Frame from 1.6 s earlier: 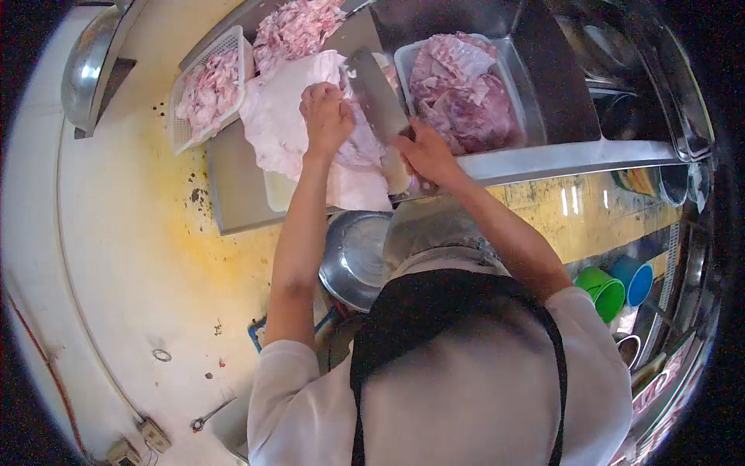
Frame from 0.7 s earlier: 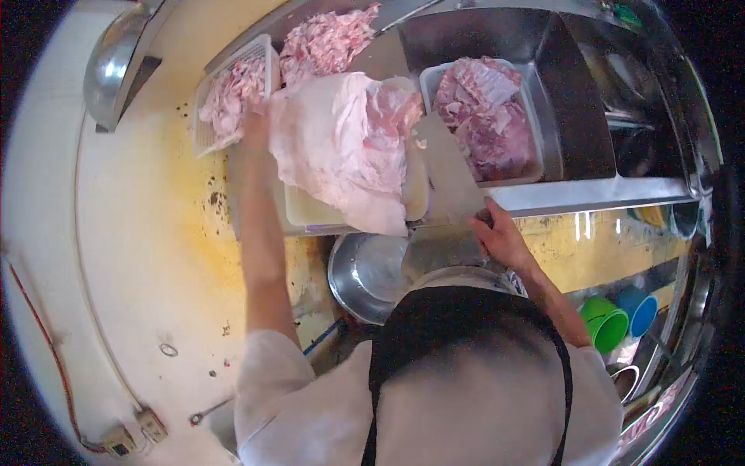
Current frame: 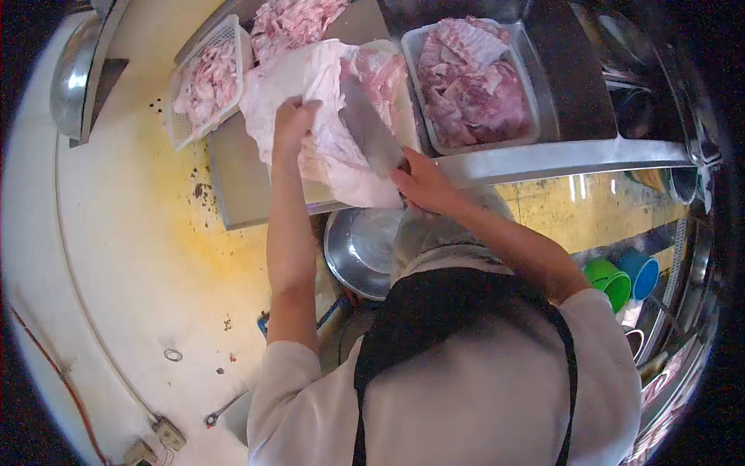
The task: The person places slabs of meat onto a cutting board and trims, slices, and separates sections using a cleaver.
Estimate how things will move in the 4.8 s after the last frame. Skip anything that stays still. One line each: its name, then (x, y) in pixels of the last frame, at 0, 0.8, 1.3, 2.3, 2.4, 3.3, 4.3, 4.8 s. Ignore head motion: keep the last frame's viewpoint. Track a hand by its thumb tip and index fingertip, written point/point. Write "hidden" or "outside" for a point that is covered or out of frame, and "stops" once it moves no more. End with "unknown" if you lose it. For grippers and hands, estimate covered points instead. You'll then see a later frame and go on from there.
steel meat cleaver: (372, 130) (367, 80) (360, 59) (355, 61) (350, 60) (395, 116) (365, 135) (421, 165)
left hand: (322, 98)/(309, 103) (323, 70)/(314, 61) (321, 67)/(311, 58) (295, 85)/(296, 71) (296, 81)/(298, 70) (328, 114)/(290, 114) (316, 134)/(304, 121) (326, 143)/(293, 144)
right hand: (391, 170)/(396, 165) (380, 117)/(383, 114) (373, 92)/(377, 93) (371, 92)/(377, 91) (362, 88)/(370, 89) (425, 155)/(427, 143) (388, 172)/(395, 157) (447, 217)/(450, 195)

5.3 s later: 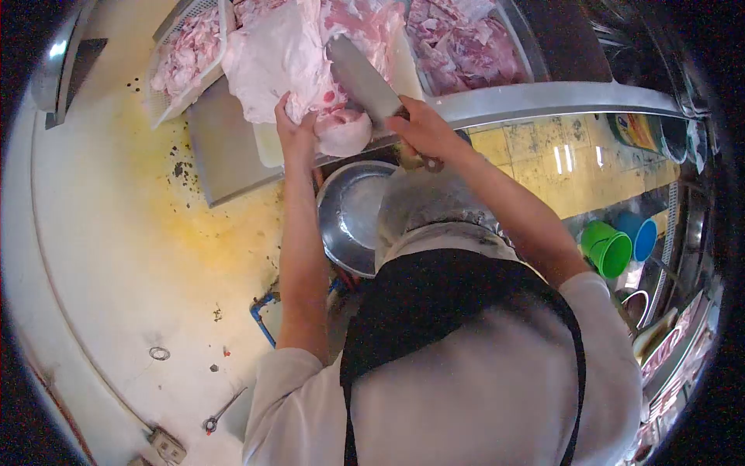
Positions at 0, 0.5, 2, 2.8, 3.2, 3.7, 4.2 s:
steel meat cleaver: (368, 86) (387, 106) (332, 19) (327, 12) outside (320, 5) (322, 11)
large pork slab: (314, 68) (313, 59) (304, 63) (301, 56) (303, 61) stops
left hand: (314, 111)/(292, 95) (306, 68)/(274, 52) (274, 51)/(269, 48) (288, 21)/(263, 19) (269, 27)/(257, 35) (258, 36)/(250, 48) (250, 46)/(254, 47)
right hand: (384, 124)/(391, 112) (411, 156)/(414, 140) (334, 58)/(342, 59) (328, 44)/(338, 44) (327, 25)/(337, 29) (325, 32)/(336, 33) (330, 36)/(338, 37)

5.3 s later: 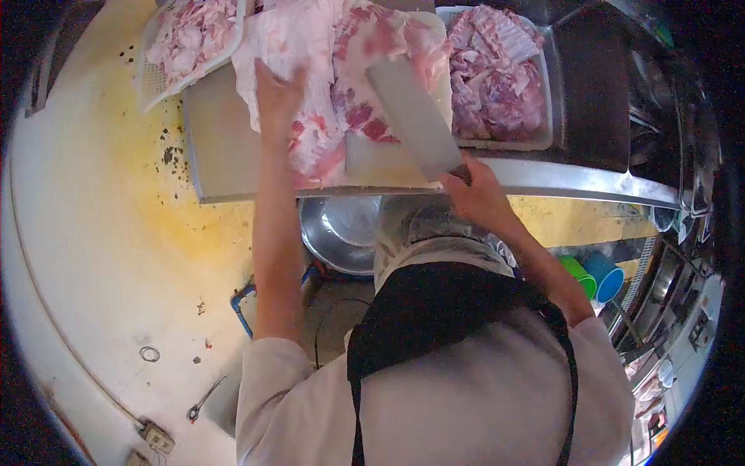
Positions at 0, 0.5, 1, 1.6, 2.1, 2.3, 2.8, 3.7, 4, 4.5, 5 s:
steel meat cleaver: (417, 121) (361, 120) (359, 109) (408, 153) (485, 173) (508, 143) (547, 44) (463, 48) (483, 138) (471, 117) (470, 92)
large pork slab: (335, 82) (323, 84) (325, 79) (326, 73) (344, 81) (351, 76) (438, 38) (389, 57) (402, 51) (389, 52) (403, 37)
left hand: (304, 68)/(256, 61) (296, 96)/(280, 80) (272, 81)/(264, 72) (268, 86)/(252, 77) (326, 119)/(315, 107) (341, 118)/(330, 109) (410, 63)/(408, 61) (337, 82)/(309, 66) (304, 76)/(289, 59) (271, 75)/(258, 55) outside
right hand: (442, 179)/(446, 170) (371, 170)/(379, 160) (363, 157)/(370, 155) (434, 211)/(439, 189) (511, 223)/(513, 211) (529, 194)/(527, 180) (558, 94)/(554, 82) (472, 103)/(473, 94) (507, 187)/(503, 175) (489, 161)/(486, 161) (494, 132)/(489, 136)

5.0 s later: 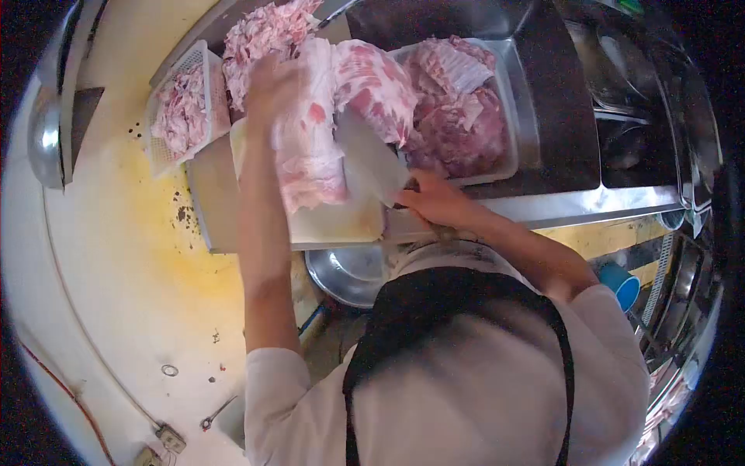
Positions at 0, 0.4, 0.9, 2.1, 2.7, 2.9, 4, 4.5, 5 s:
steel meat cleaver: (372, 158) (382, 108) (373, 125) (342, 112) (365, 149) (383, 147) (358, 150) (342, 158) (334, 148)
large pork slab: (322, 114) (334, 110) (325, 113) (316, 125) (313, 131) (315, 129) (306, 153) (290, 159) (284, 158)
left hand: (301, 81)/(277, 67) (316, 74)/(299, 63) (292, 92)/(283, 83) (277, 144)/(271, 130) (253, 131)/(248, 121) (285, 161)/(251, 134) (245, 222)/(261, 196) (218, 226)/(225, 198) (207, 228)/(216, 198)
right hand: (395, 193)/(401, 194) (410, 152)/(410, 132) (400, 159)/(406, 148) (383, 152)/(386, 136) (402, 181)/(404, 169) (417, 189)/(419, 176) (374, 190)/(382, 182) (356, 201)/(364, 194) (349, 193)/(361, 181)

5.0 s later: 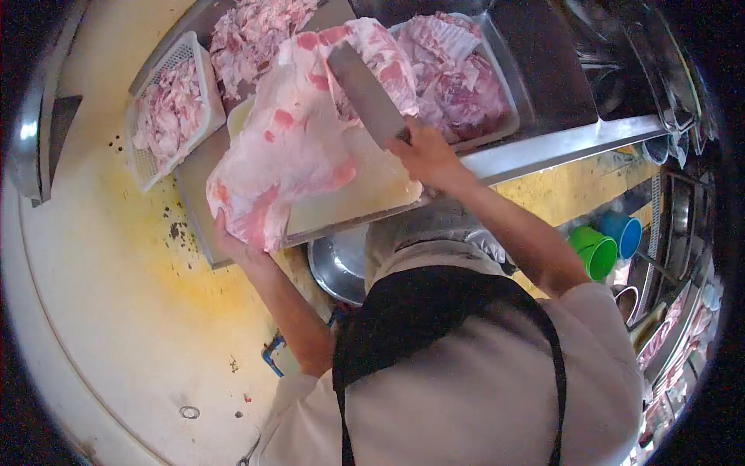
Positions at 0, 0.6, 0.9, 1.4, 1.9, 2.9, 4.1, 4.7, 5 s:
steel meat cleaver: (368, 98) (360, 110) (363, 175) (361, 88) (353, 96) (341, 99) (350, 118) (322, 91) (344, 166)
large pork slab: (305, 122) (295, 124) (296, 122) (305, 106) (310, 99) (307, 101) (302, 115) stops
left hand: (219, 213)/(225, 182) (200, 206)/(215, 179) (198, 190)/(203, 175) (290, 76)/(265, 56) (294, 65)/(276, 49) (257, 79)/(254, 78) (240, 112)/(224, 103) (280, 139)/(265, 120) (252, 165)/(242, 146)
right hand: (392, 141)/(399, 132) (378, 150)/(387, 145) (386, 212)/(397, 207) (383, 130)/(390, 125) (373, 130)/(380, 128) (365, 135)/(372, 129) (382, 145)/(385, 139) (337, 125)/(345, 123) (367, 202)/(372, 194)

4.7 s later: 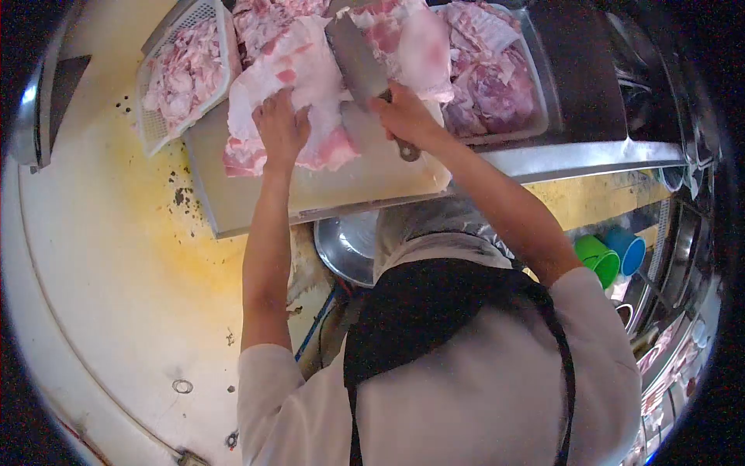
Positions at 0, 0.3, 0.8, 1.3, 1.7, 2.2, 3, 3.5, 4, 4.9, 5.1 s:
steel meat cleaver: (357, 63) (375, 146) (400, 139) (405, 77) (352, 7) (339, 45) (360, 88) (318, 71) (298, 67) (368, 102) (340, 71)
large pork slab: (326, 82) (327, 87) (321, 88) (331, 80) (327, 70) (327, 69) (316, 82) (304, 87) (301, 94) (317, 87) (306, 93)
left hand: (305, 109)/(290, 88) (271, 135)/(263, 113) (275, 145)/(269, 125) (307, 40)/(292, 27) (308, 79)/(304, 58) (277, 64)/(271, 55) (228, 94)/(228, 85) (225, 109)/(228, 97) (213, 128)/(214, 117) (296, 120)/(281, 97) (283, 133)/(276, 109)
right hand: (370, 101)/(378, 100) (396, 187)/(400, 179) (430, 190)/(435, 176) (432, 129)/(437, 118) (376, 45)/(379, 41) (384, 88)/(391, 74) (410, 118)/(412, 99) (370, 108)/(377, 91) (352, 101)/(356, 81) (395, 152)/(403, 141) (362, 119)/(374, 114)

